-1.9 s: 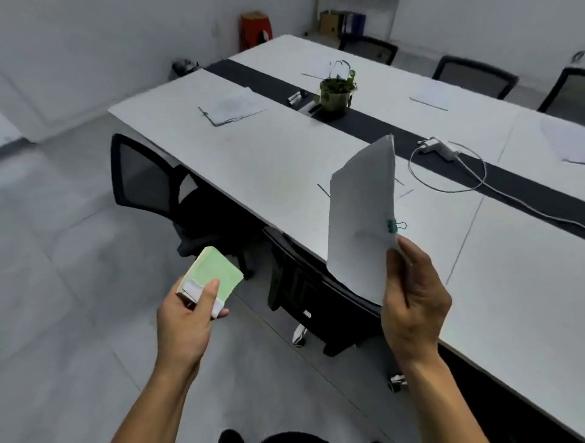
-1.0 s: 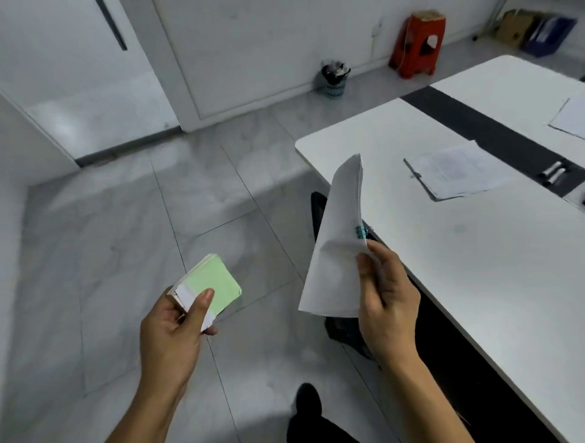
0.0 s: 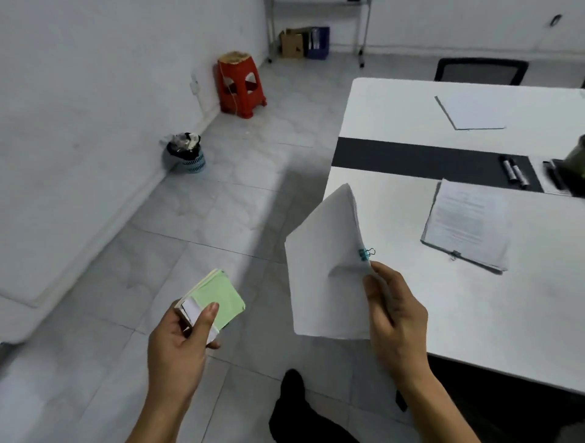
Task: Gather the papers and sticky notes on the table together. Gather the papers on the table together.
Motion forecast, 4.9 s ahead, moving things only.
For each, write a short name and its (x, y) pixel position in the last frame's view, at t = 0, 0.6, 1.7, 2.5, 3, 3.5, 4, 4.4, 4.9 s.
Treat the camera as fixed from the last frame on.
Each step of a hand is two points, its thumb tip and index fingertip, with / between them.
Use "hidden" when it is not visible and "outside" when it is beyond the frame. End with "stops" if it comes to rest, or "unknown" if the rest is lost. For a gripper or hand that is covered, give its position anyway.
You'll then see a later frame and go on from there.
green sticky note pad: (212, 302) (195, 157) (330, 38) (373, 73) (369, 84) (367, 85) (368, 85) (368, 85) hidden
blank paper stack with teal binder clip: (327, 269) (254, 141) (367, 39) (375, 97) (376, 105) (377, 100) stops
left hand: (213, 307)/(211, 304) (195, 158)/(193, 155) (328, 37)/(330, 33) (373, 68)/(377, 67) (364, 84)/(373, 82) (362, 85)/(372, 83) (371, 72)/(379, 74) (350, 57)/(364, 58) (295, 90)/(312, 91)
right hand: (369, 285)/(365, 270) (276, 138)/(272, 124) (377, 35)/(379, 29) (382, 90)/(397, 91) (360, 97)/(376, 105) (362, 92)/(377, 101) (371, 79)/(380, 90) (306, 77)/(310, 92) (229, 113)/(226, 130)

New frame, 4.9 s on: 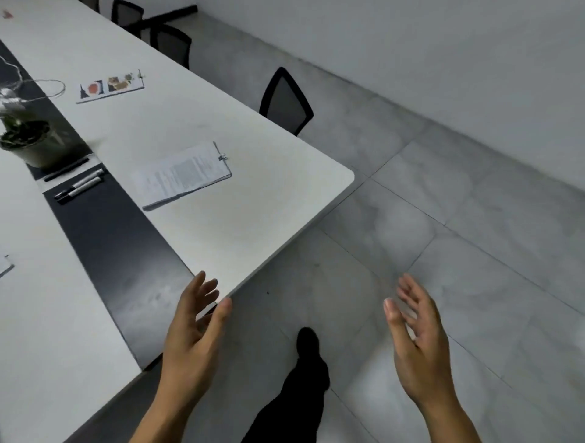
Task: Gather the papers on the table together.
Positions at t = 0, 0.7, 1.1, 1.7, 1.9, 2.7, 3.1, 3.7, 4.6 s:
food-photo papers with yellow binder clip: (111, 86) (111, 86) (111, 86) (111, 86) (111, 86) (111, 86) (111, 86) (118, 95) (154, 105)
left hand: (225, 303)/(206, 269) (417, 72)/(406, 65) (398, 18)/(385, 8) outside outside (202, 2)/(191, 2) (169, 12)/(157, 12) (155, 18)/(150, 26) (206, 143)/(211, 159)
right hand: (390, 306)/(401, 276) (513, 96)/(520, 88) (461, 6)/(459, 2) outside outside outside (158, 6)/(145, 7) (154, 84)/(140, 88) (195, 88)/(180, 99)

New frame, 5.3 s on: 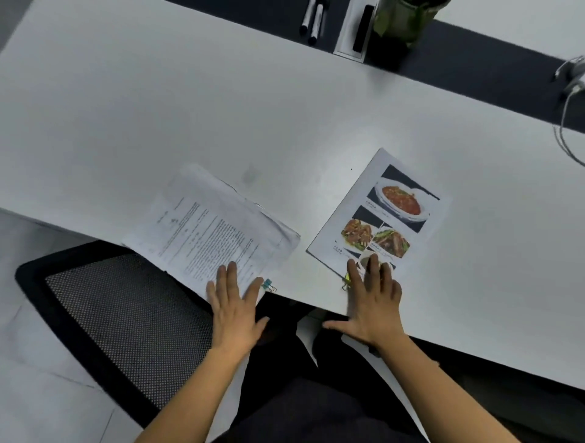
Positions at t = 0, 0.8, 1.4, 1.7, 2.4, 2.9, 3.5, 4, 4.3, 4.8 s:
food-photo papers with yellow binder clip: (381, 222) (409, 241) outside outside outside outside outside outside outside outside
text and menu papers with teal binder clip: (212, 234) (248, 303) outside hidden hidden outside outside outside outside outside
left hand: (267, 327)/(256, 282) (219, 330)/(205, 309) unknown
right hand: (324, 320)/(353, 263) (399, 279)/(397, 264) outside outside outside outside outside outside outside outside

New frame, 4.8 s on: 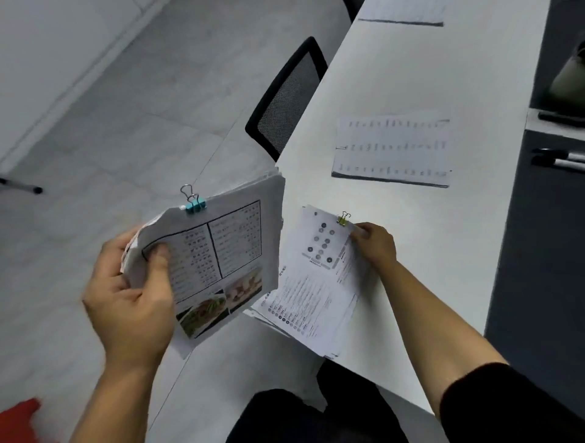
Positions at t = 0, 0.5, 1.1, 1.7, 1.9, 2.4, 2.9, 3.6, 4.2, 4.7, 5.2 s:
food-photo papers with yellow binder clip: (311, 281) (249, 284) (249, 284) hidden hidden hidden hidden hidden hidden hidden hidden
text and menu papers with teal binder clip: (212, 258) (255, 209) (315, 293) (313, 277) (314, 277) (316, 278) (326, 282) stops
left hand: (161, 243)/(152, 227) (219, 168)/(223, 148) (264, 267)/(271, 255) (278, 279)/(274, 255) (280, 281)/(278, 257) (278, 286)/(278, 259) (216, 252)/(213, 224) (74, 147)/(75, 127) (176, 41)/(182, 21) outside outside
right hand: (354, 233)/(352, 228) (344, 183)/(307, 185) (329, 319)/(331, 313) (333, 308)/(358, 304) (335, 317)/(359, 308) (324, 315)/(351, 304) (307, 283)/(328, 264) (171, 168)/(187, 154) (237, 79)/(253, 71) (312, 43)/(331, 45) (350, 92)/(362, 112)

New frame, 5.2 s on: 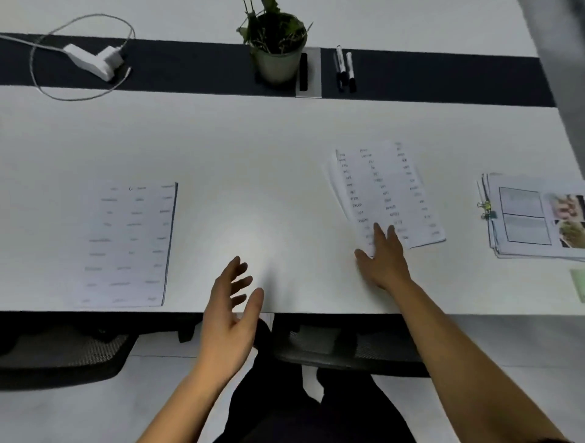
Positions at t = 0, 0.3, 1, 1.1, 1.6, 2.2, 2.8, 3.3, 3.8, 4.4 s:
word-list sheets with grid table on back: (386, 195) (350, 209) (292, 236) (291, 239) (294, 238) (256, 251) (266, 239) (433, 277) outside outside
word-list sheets with paper clip: (126, 245) (126, 245) (132, 247) (139, 252) (150, 252) (167, 252) (159, 250) (283, 180) outside outside
left hand: (259, 293)/(241, 257) (211, 304)/(192, 272) (192, 310)/(161, 273) (197, 315)/(171, 279) (143, 281)/(94, 283) (152, 291)/(120, 283) (143, 285)/(144, 279) (266, 249)/(264, 253) (567, 326)/outside outside
right hand: (358, 249)/(379, 225) (305, 276)/(325, 252) (243, 323)/(250, 273) (234, 323)/(246, 274) (296, 283)/(335, 272) (245, 323)/(279, 263) (278, 292)/(272, 290) (555, 345)/(552, 326) outside outside

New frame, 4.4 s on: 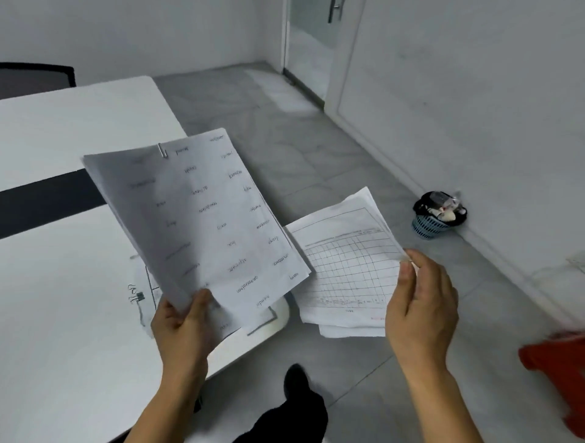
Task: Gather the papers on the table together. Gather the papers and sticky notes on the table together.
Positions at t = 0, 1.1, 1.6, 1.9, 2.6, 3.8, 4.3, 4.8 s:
word-list sheets with grid table on back: (347, 265) (195, 187) (190, 190) (166, 226) (221, 286) (212, 291) (183, 280) (183, 280)
word-list sheets with paper clip: (199, 228) (215, 204) (211, 241) (236, 223) (236, 223) hidden hidden hidden
left hand: (206, 291)/(199, 285) (245, 237)/(235, 235) (227, 254)/(208, 295) (160, 208)/(148, 216) (224, 268)/(220, 270) (220, 259)/(206, 281) (329, 288)/(334, 320) outside
right hand: (408, 266)/(405, 253) (224, 98)/(216, 99) (200, 111)/(189, 114) (156, 115)/(145, 120) (201, 213)/(192, 215) (203, 211)/(189, 216) (231, 229)/(207, 244) outside

